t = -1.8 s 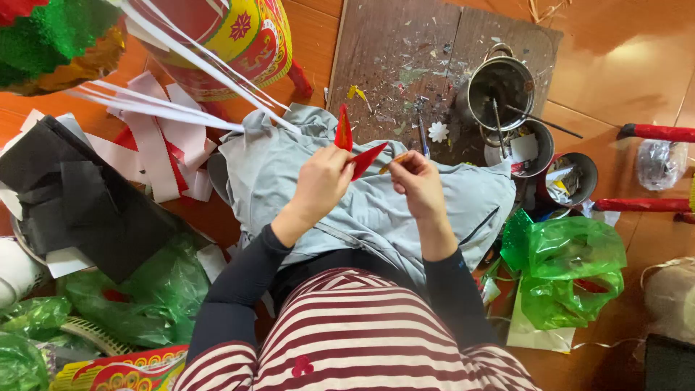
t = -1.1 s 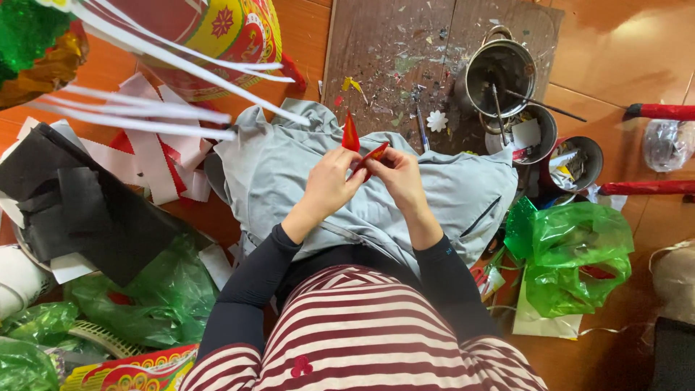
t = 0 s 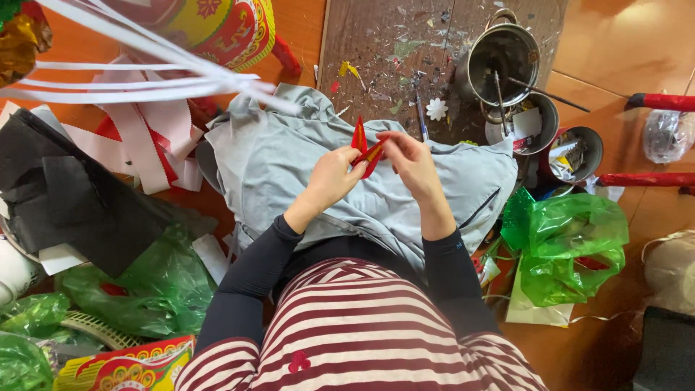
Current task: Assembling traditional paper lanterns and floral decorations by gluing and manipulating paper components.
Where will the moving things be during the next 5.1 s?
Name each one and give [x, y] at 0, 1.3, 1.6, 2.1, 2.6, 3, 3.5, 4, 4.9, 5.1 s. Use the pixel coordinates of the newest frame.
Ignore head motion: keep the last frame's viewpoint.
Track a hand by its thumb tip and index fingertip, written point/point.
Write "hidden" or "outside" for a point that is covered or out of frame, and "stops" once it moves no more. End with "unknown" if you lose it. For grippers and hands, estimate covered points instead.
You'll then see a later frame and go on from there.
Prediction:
red pointed paper ears: [366, 150] [367, 149] [366, 146] [364, 147] [370, 148] [368, 145] [349, 147] [343, 143] [325, 108] [329, 111]
glue brush with pale tip: [501, 102] [501, 102] [501, 102] [501, 102] [501, 102] [501, 102] [503, 89] [499, 83] [383, 142] [380, 136]
left hand: [365, 163]/[362, 162] [364, 166]/[365, 158] [365, 166]/[368, 157] [364, 164]/[365, 157] [360, 170]/[364, 162] [363, 177]/[368, 164] [358, 165]/[354, 160] [357, 160]/[353, 153] [333, 122]/[346, 121] [333, 126]/[342, 125]
right hand: [386, 144]/[377, 143] [378, 147]/[378, 146] [370, 159]/[371, 148] [368, 158]/[370, 156] [380, 151]/[381, 146] [376, 148]/[375, 146] [507, 105]/[512, 100] [508, 116]/[507, 109] [425, 169]/[416, 157] [418, 163]/[412, 153]

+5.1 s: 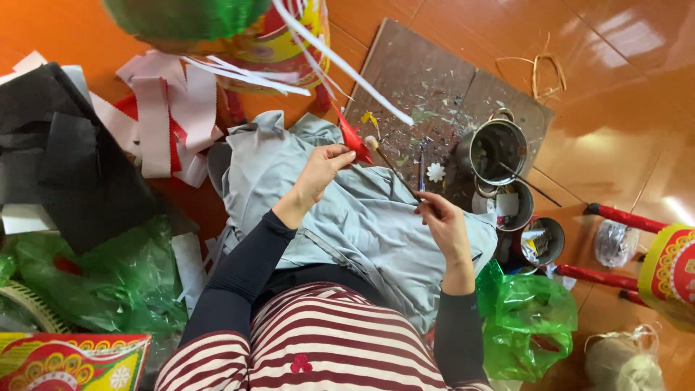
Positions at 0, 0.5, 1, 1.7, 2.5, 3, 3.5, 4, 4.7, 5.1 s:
red pointed paper ears: [353, 140] [351, 134] [352, 136] [358, 155] [361, 152] [349, 147] [354, 155] [353, 160] stops
glue brush with pale tip: [396, 173] [392, 178] [402, 172] [503, 171] [488, 203] stops
left hand: [353, 154]/[361, 156] [343, 149]/[362, 148] [339, 150]/[330, 159] [357, 167]/[354, 164] [363, 176]/[361, 174] [362, 179]/[361, 164] [357, 182]/[355, 176] [357, 186]/[355, 181] [354, 183]/[348, 179] [354, 185]/[350, 179]
right hand: [420, 205]/[416, 195] [416, 208]/[412, 198] [424, 201]/[423, 192] [503, 194]/[503, 190] [369, 175]/[365, 166] [269, 291]/[186, 283] outside [6, 165]/outside [352, 184]/[352, 177] [361, 190]/[351, 182]

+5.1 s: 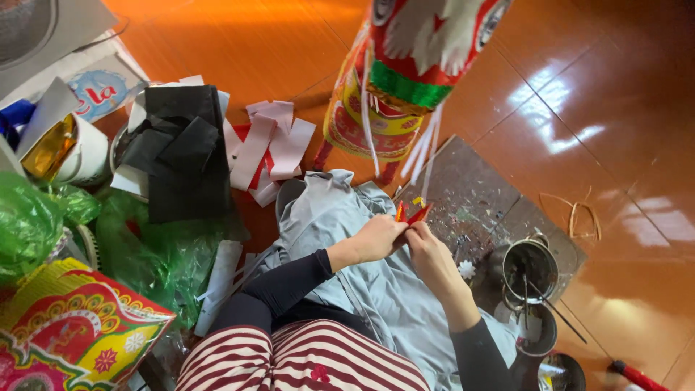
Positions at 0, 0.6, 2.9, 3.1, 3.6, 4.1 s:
red pointed paper ears: [409, 215] [413, 222] [423, 217] [410, 221] [389, 228] [388, 226]
left hand: [403, 241]/[401, 234] [390, 236]/[411, 208] [195, 63]/[211, 37] [297, 166]/[314, 144] [375, 257]/[377, 250] [370, 252]/[370, 248]
right hand: [413, 246]/[406, 236] [406, 242]/[404, 231] [421, 239]/[419, 231] [408, 245]/[404, 239] [388, 262]/[379, 253] [388, 259]/[379, 245]

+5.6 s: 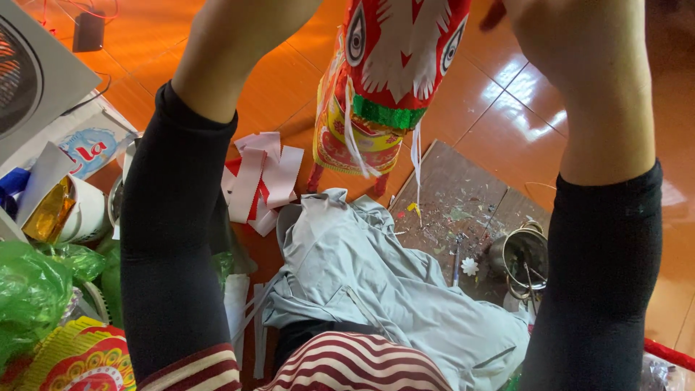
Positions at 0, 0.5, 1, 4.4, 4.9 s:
red pointed paper ears: [494, 13] outside outside hidden hidden
right hand: outside/[518, 7] outside outside [478, 121]/[477, 108] [465, 225]/[461, 202]

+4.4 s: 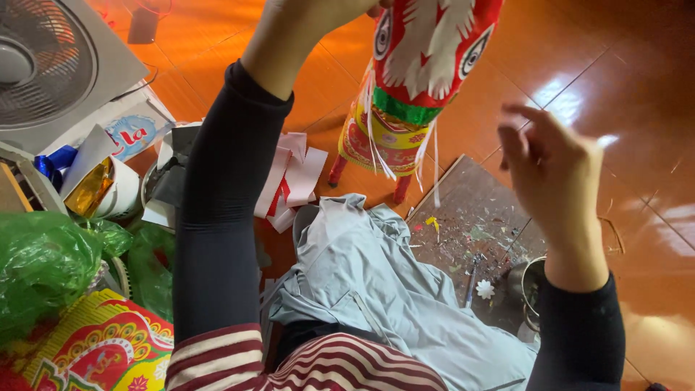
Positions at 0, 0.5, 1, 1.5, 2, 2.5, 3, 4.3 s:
red and yellow paper horse: hidden hidden [394, 99] [394, 99] [399, 103] [404, 103] [402, 101] [446, 102]
right hand: [507, 124]/[507, 111] [485, 229]/[483, 207] [459, 231]/[453, 210] [447, 161]/[443, 148] [454, 101]/[453, 76] [447, 93]/[445, 75] [464, 79]/[460, 62] [409, 145]/[411, 138]

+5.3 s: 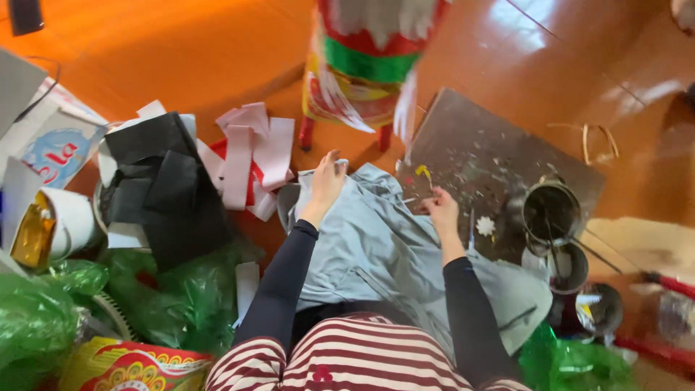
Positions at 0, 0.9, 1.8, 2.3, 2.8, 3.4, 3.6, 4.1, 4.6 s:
stack of yellow paper flowers: hidden hidden [502, 243] [502, 243] [598, 309] [490, 226] [486, 227] [492, 232] [484, 232]
left hand: [344, 163]/[337, 150] [412, 195]/[412, 192] [418, 204]/[425, 199] [413, 204]/[419, 200] [450, 217]/[455, 214] [469, 234]/[474, 235] [465, 234]/[474, 234] [473, 244]/[480, 236] [468, 247]/[474, 240]
right hand: [424, 199]/[432, 186] [610, 346]/[601, 340] [523, 274]/[515, 272] [507, 276]/[506, 270] [582, 321]/[577, 317] [478, 248]/[491, 231] [477, 246]/[484, 236] [476, 247]/[486, 246] [473, 246]/[476, 243]

